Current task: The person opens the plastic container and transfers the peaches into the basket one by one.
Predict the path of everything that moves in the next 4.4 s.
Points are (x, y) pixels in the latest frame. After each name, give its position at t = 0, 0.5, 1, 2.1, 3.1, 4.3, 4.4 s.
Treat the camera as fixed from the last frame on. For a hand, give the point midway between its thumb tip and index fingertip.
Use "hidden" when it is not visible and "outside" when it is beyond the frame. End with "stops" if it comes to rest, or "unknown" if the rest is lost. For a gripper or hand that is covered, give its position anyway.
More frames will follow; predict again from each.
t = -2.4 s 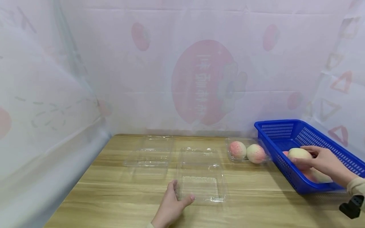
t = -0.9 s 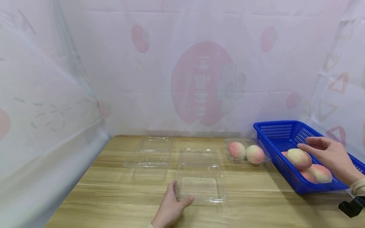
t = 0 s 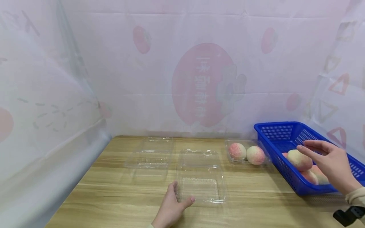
right hand: (295, 145) (284, 157) (272, 165) (235, 178) (219, 187) stops

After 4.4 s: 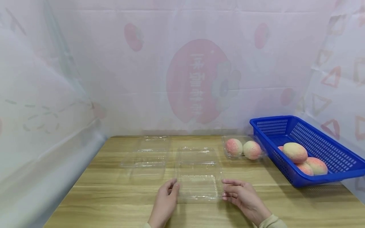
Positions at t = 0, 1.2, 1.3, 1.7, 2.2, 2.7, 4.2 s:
empty clear plastic clamshell container: (198, 174) (200, 173) (200, 172) (201, 163) (197, 151) (191, 152) (186, 155)
left hand: (173, 180) (173, 181) (173, 180) (175, 168) (169, 162) (167, 158) (208, 158)
right hand: (217, 183) (219, 183) (219, 182) (220, 170) (213, 157) (206, 160) (238, 166)

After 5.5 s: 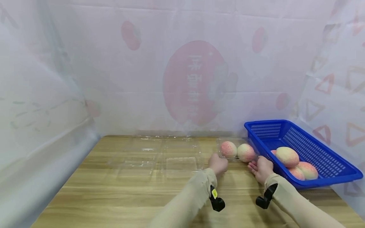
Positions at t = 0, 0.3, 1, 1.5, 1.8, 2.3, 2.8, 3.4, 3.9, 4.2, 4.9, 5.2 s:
clear plastic clamshell container with two peaches: (237, 151) (237, 150) (235, 151) (234, 152) (234, 153) (236, 158) (237, 159) (229, 162) (222, 170) (217, 176) (207, 184) (201, 189)
left hand: (219, 161) (219, 159) (217, 157) (216, 158) (214, 157) (216, 162) (213, 162) (202, 166) (194, 176) (188, 184) (178, 194) (172, 199)
right hand: (253, 157) (255, 158) (250, 159) (249, 160) (249, 161) (253, 166) (254, 172) (248, 174) (243, 182) (239, 190) (230, 197) (225, 202)

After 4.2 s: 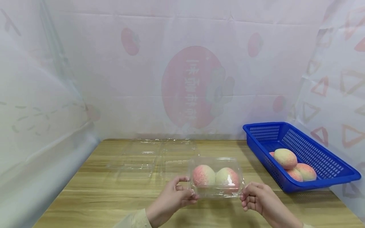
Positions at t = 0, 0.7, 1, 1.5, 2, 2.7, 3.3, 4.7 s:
clear plastic clamshell container with two peaches: (216, 178) (206, 186) (200, 191) (195, 197) (193, 196) stops
left hand: (187, 186) (177, 196) (171, 201) (165, 205) (164, 205) (161, 204) (163, 194) (170, 196)
right hand: (238, 192) (229, 198) (224, 204) (217, 210) (215, 211) (215, 210) (221, 198) (194, 199)

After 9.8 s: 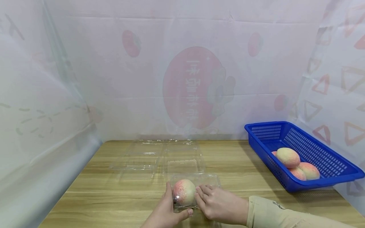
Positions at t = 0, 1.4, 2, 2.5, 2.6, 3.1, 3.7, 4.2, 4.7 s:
right hand: (193, 196) (193, 197) (192, 198) (193, 200) (193, 200) (194, 197) (198, 197) (195, 190) (193, 171)

